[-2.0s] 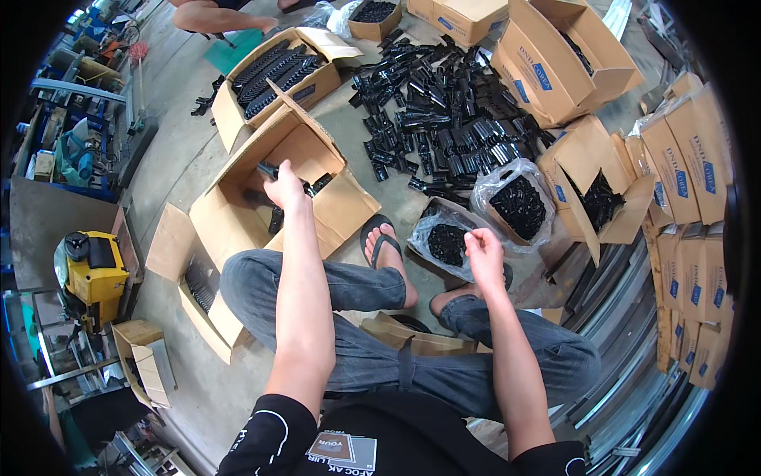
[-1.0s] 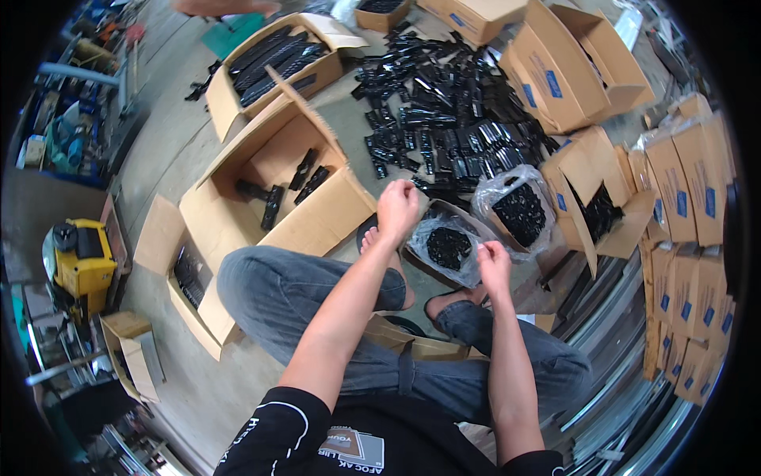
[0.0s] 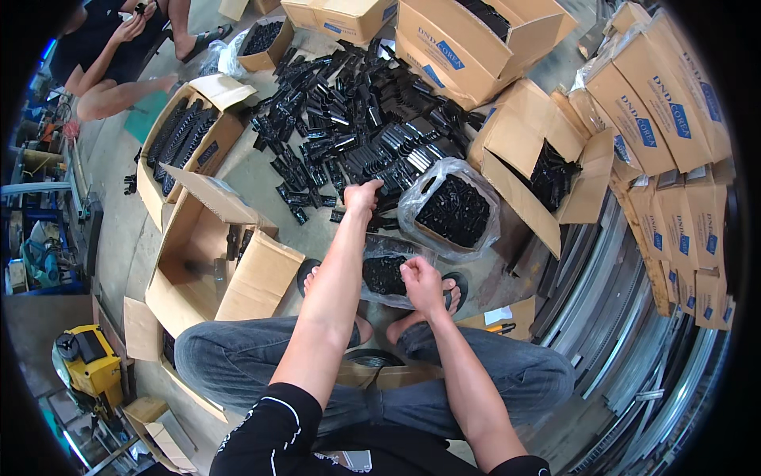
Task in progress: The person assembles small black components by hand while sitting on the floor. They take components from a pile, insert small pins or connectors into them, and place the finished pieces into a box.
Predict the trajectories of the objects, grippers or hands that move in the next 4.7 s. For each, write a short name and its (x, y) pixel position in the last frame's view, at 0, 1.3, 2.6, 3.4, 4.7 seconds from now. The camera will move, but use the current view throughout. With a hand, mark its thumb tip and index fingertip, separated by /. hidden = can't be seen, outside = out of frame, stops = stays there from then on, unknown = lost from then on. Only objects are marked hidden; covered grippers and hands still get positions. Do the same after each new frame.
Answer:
black metal pipe joint: hidden (399, 253) (375, 253) (373, 266) (345, 264)
left hand: (380, 183)/(371, 188) (406, 292)/(385, 262) (390, 292)/(387, 261) (381, 303)/(379, 271) (360, 287)/(354, 264)
right hand: (403, 267)/(406, 268) (406, 256)/(402, 257) (388, 277)/(392, 255) (446, 225)/(448, 222) (476, 211)/(479, 211)

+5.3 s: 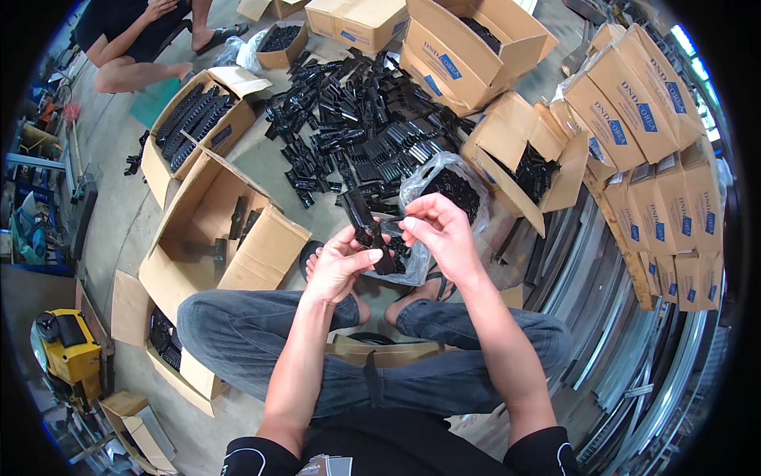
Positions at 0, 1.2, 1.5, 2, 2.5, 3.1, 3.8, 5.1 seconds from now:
black metal pipe joint: (367, 231) (390, 232) (389, 236) (391, 241) (378, 243) (369, 238) (367, 232) (372, 227)
left hand: (379, 255)/(376, 222) (399, 262)/(383, 231) (400, 263)/(388, 232) (399, 261)/(383, 235) (375, 240)/(378, 231) (366, 235)/(370, 221) (370, 237)/(367, 219) (379, 244)/(365, 216)
right hand: (407, 220)/(407, 212) (409, 224)/(402, 221) (403, 224)/(395, 220) (401, 224)/(399, 226) (401, 215)/(395, 227) (398, 252)/(398, 242) (400, 249)/(401, 243) (386, 230)/(387, 220)

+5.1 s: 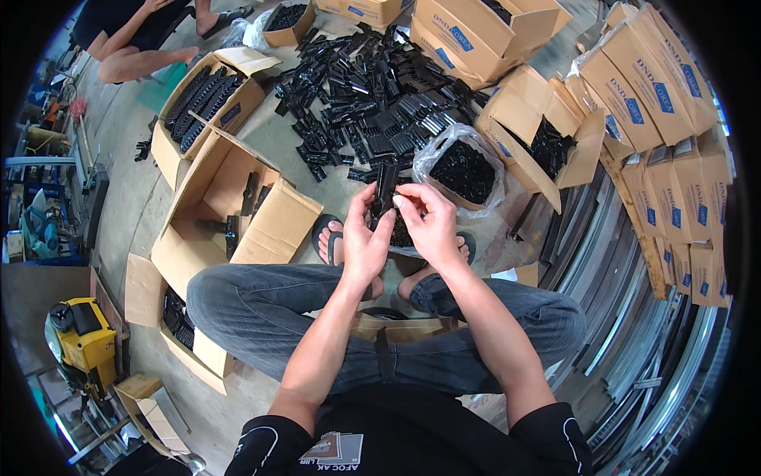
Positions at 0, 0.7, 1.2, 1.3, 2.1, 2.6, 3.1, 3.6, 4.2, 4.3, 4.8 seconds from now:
black metal pipe joint: (384, 198) (387, 198) (390, 199) (387, 198) (390, 203) (394, 198) (389, 195) (391, 202) (399, 199) stops
left hand: (392, 214)/(377, 186) (396, 214)/(382, 186) (397, 216)/(382, 189) (396, 217)/(382, 189) (396, 215)/(381, 189) (403, 209)/(389, 184) (395, 215)/(381, 184) (388, 222)/(390, 186) (393, 213)/(394, 188) (396, 214)/(394, 186) (395, 215)/(394, 195)
right hand: (399, 199)/(400, 190) (400, 197)/(406, 200) (402, 199)/(408, 203) (402, 197)/(406, 199) (401, 194)/(407, 202) (405, 196)/(409, 196) (386, 210)/(403, 196) (385, 206)/(400, 201) (396, 201)/(402, 194) (398, 202)/(402, 195) (402, 198)/(403, 190)

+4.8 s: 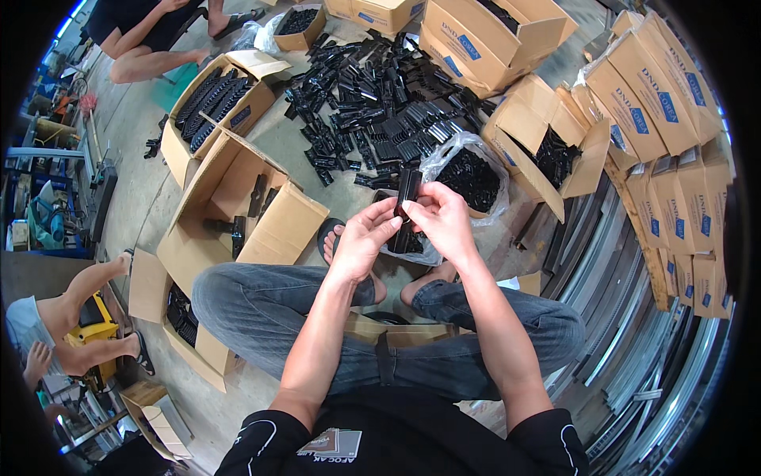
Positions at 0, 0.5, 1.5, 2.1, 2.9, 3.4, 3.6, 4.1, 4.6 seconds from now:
black metal pipe joint: (405, 205) (408, 211) (402, 207) (380, 198) (370, 190) (372, 193) (375, 192) (365, 204) (372, 206)
small black bolt: hidden hidden hidden hidden hidden (407, 194) (412, 215) (378, 236) hidden
left hand: (399, 221)/(399, 201) (402, 225)/(398, 205) (403, 224)/(405, 206) (378, 211)/(385, 196) (367, 203)/(376, 187) (373, 209)/(381, 187) (380, 206)/(383, 189) (364, 203)/(369, 205) (373, 206)/(373, 211)
right hand: (407, 205)/(408, 196) (412, 204)/(411, 197) (425, 180)/(414, 187) (461, 189)/(464, 183) (464, 177)/(467, 177) (415, 188)/(413, 184) (423, 216)/(425, 211) (385, 246)/(389, 238) (381, 236)/(384, 233)

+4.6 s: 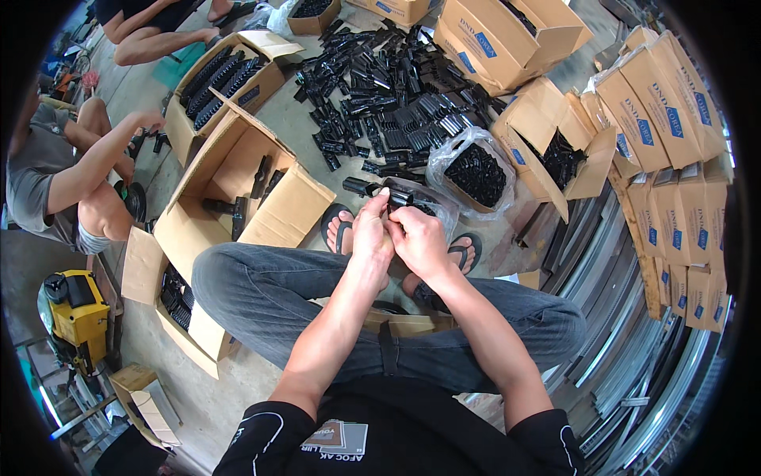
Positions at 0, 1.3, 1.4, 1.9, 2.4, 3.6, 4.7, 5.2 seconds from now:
black metal pipe joint: (383, 193) (405, 205) (407, 209) (409, 217) (405, 241) (401, 252) (399, 245) (409, 223)
left hand: (382, 193)/(382, 198) (427, 225)/(413, 182) (428, 229)/(414, 186) (428, 241)/(417, 193) (424, 277)/(426, 218) (407, 299)/(423, 235) (406, 285)/(420, 228) (426, 252)/(428, 209)
right hand: (391, 223)/(395, 220) (429, 220)/(425, 191) (434, 222)/(429, 190) (442, 233)/(432, 202) (439, 239)/(420, 229) (430, 254)/(414, 251) (454, 248)/(421, 245) (457, 229)/(434, 233)

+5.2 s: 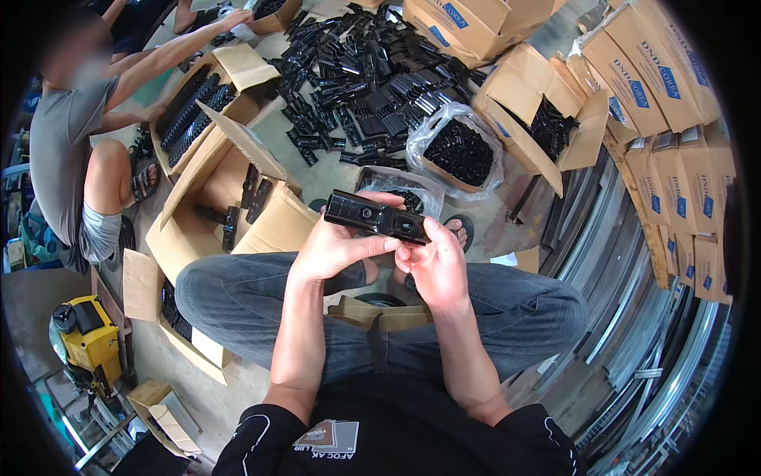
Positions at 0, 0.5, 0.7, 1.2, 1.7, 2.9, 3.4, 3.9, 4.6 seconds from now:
black metal pipe joint: (377, 218) (372, 193) (359, 187) (358, 190) (352, 184) (359, 183) stops
left hand: (396, 248)/(397, 201) (377, 202)/(380, 193) (366, 195)/(370, 185) (367, 197)/(368, 186) (360, 188)/(365, 182) (369, 191)/(357, 175) stops
right hand: (432, 219)/(406, 225) (415, 190)/(401, 194) (423, 165)/(407, 174) (400, 209)/(404, 197) (398, 209)/(402, 203) (390, 180)/(388, 170) (391, 180)/(388, 170) (390, 183)/(389, 173) (388, 181)/(394, 176)

